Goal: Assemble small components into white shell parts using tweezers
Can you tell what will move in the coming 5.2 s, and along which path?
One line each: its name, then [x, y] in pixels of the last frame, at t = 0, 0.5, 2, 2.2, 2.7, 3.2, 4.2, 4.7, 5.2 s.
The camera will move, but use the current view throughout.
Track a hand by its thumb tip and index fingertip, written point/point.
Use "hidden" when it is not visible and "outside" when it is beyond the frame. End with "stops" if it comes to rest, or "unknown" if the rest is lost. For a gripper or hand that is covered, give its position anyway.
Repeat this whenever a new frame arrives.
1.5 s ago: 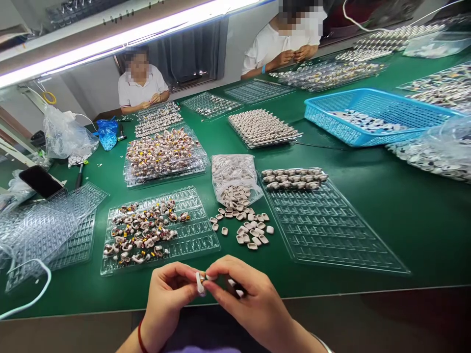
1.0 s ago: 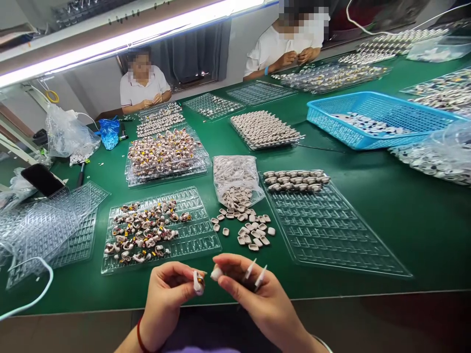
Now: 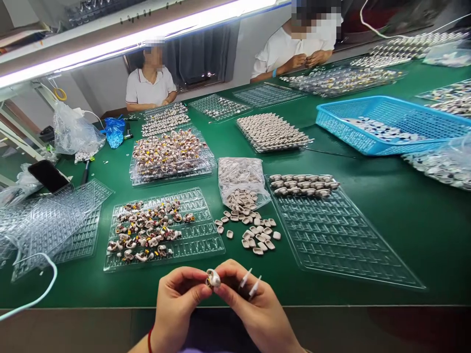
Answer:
white-tipped tweezers: [249, 285] [248, 285] [253, 294] [254, 295] [255, 299] [253, 300] [253, 294] [245, 296] [259, 324]
white earbud shell with wiring: [212, 279] [213, 279] [220, 296] [221, 297] [222, 301] [222, 301] [220, 304] [219, 299] [237, 322]
left hand: [213, 289]/[206, 280] [215, 291]/[210, 283] [214, 304]/[225, 300] [219, 311]/[220, 306] [215, 315]/[216, 310] [211, 315]/[217, 311] [216, 312]/[220, 305] [211, 304]/[217, 299] outside/[228, 288]
right hand: [215, 282]/[213, 286] [214, 284]/[212, 288] [218, 301]/[218, 310] [217, 302]/[218, 311] [217, 305]/[219, 315] [217, 306]/[220, 317] [222, 306]/[222, 312] [215, 302]/[212, 301] [226, 318]/[218, 329]

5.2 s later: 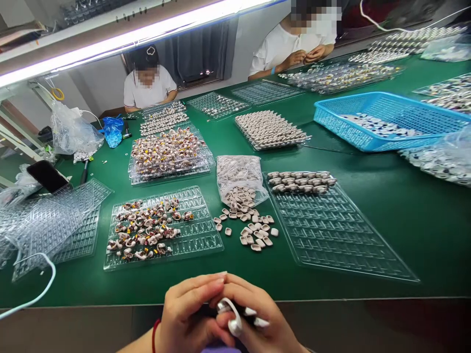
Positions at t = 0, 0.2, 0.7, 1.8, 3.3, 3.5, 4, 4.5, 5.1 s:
white-tipped tweezers: [255, 318] [262, 335] [248, 313] hidden [233, 274] [238, 274] [243, 286] [247, 295] [247, 280]
white earbud shell with wiring: [230, 315] [232, 322] [214, 286] hidden [337, 188] stops
white earbud shell with wiring: hidden hidden hidden hidden [202, 275] [203, 274] [206, 279] [208, 290] [209, 287]
left hand: [234, 350]/[225, 283] outside/[229, 291] [212, 288]/[212, 299] unknown
right hand: [223, 313]/[215, 323] [224, 316]/[213, 328] [225, 294]/[206, 277] unknown

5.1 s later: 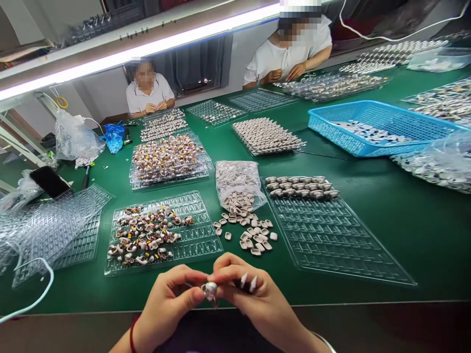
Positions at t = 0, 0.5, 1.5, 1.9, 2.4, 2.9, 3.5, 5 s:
white-tipped tweezers: [248, 283] [240, 302] [237, 288] [231, 294] [233, 279] [234, 277] [229, 281] [224, 286]
white earbud shell with wiring: [210, 291] [206, 281] [214, 283] [207, 279] [213, 287] [210, 290] [206, 288] [206, 287]
left hand: [207, 292]/[211, 282] [205, 288]/[204, 281] [214, 291]/[212, 288] [211, 285]/[205, 286] [206, 291]/[214, 289] [203, 291]/[214, 287] [206, 292]/[208, 291] [203, 290]/[207, 297]
right hand: [212, 289]/[209, 287] [211, 289]/[211, 289] [222, 288]/[217, 294] [220, 288]/[209, 292] [216, 297]/[220, 297] [204, 297]/[212, 293] [202, 289]/[212, 296] [215, 291]/[218, 301]

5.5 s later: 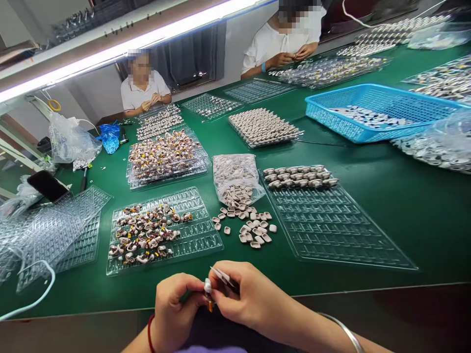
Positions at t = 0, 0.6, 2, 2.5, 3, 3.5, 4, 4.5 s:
white-tipped tweezers: [226, 280] [224, 281] [212, 269] hidden hidden hidden hidden hidden
white earbud shell with wiring: [208, 289] [210, 292] [201, 273] stops
left hand: [208, 290]/[208, 295] [205, 291]/[209, 299] [197, 274]/[204, 271] stops
right hand: [216, 296]/[220, 300] [217, 300]/[219, 303] [220, 273]/[201, 265] [218, 275]/[210, 280] [216, 274]/[209, 276] [215, 278]/[210, 284] [216, 277]/[208, 278] [213, 282]/[206, 281]

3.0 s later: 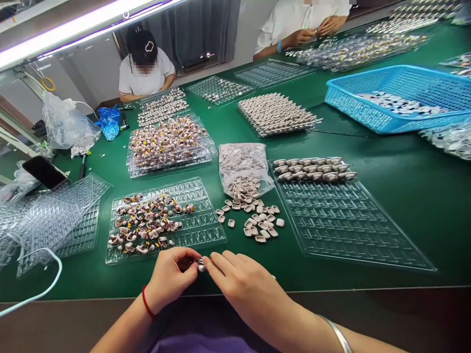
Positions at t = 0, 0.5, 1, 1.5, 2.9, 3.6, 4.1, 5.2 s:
white-tipped tweezers: hidden hidden hidden hidden [253, 309] [252, 311] [252, 310] [253, 330]
white earbud shell with wiring: [201, 266] [201, 268] [200, 267] [200, 266] [219, 293] [222, 294] [221, 295] [224, 301]
left hand: [198, 266]/[204, 263] [196, 265]/[203, 264] [196, 265]/[204, 265] [196, 265]/[204, 264] [214, 289]/[211, 273] [213, 282]/[209, 279] [217, 289]/[208, 282] [223, 300]/[217, 284]
right hand: [217, 266]/[210, 268] [216, 271]/[211, 275] [217, 270]/[208, 270] [214, 274]/[207, 273] [229, 287]/[218, 295] [228, 287]/[221, 301] [228, 287]/[220, 301] [232, 298]/[219, 307]

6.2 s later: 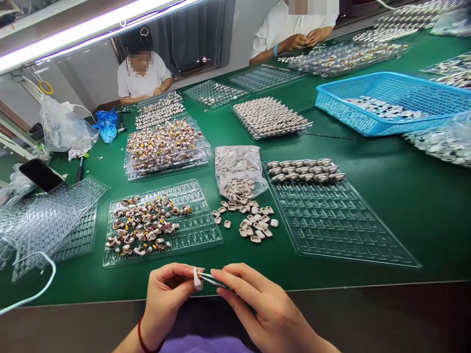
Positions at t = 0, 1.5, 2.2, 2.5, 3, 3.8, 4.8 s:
white-tipped tweezers: [215, 280] [208, 279] [208, 274] [207, 274] [235, 228] [240, 275] [233, 277]
white earbud shell with wiring: [197, 278] [194, 275] [196, 274] [194, 272] [188, 267] [196, 273] [202, 271]
small white shell cap: [227, 224] [227, 224] [227, 224] [227, 224] [222, 239] [209, 275] [207, 273]
left hand: [203, 283]/[197, 278] [199, 278]/[191, 269] [200, 278]/[193, 271] [201, 277]/[192, 268] [193, 270]/[185, 263] [201, 277]/[196, 270] [203, 281]/[196, 271]
right hand: [227, 287]/[209, 277] [227, 288]/[209, 277] [229, 282]/[210, 271] [227, 287]/[210, 275] [232, 225]/[224, 222] [208, 277]/[209, 275] [207, 274]/[204, 279]

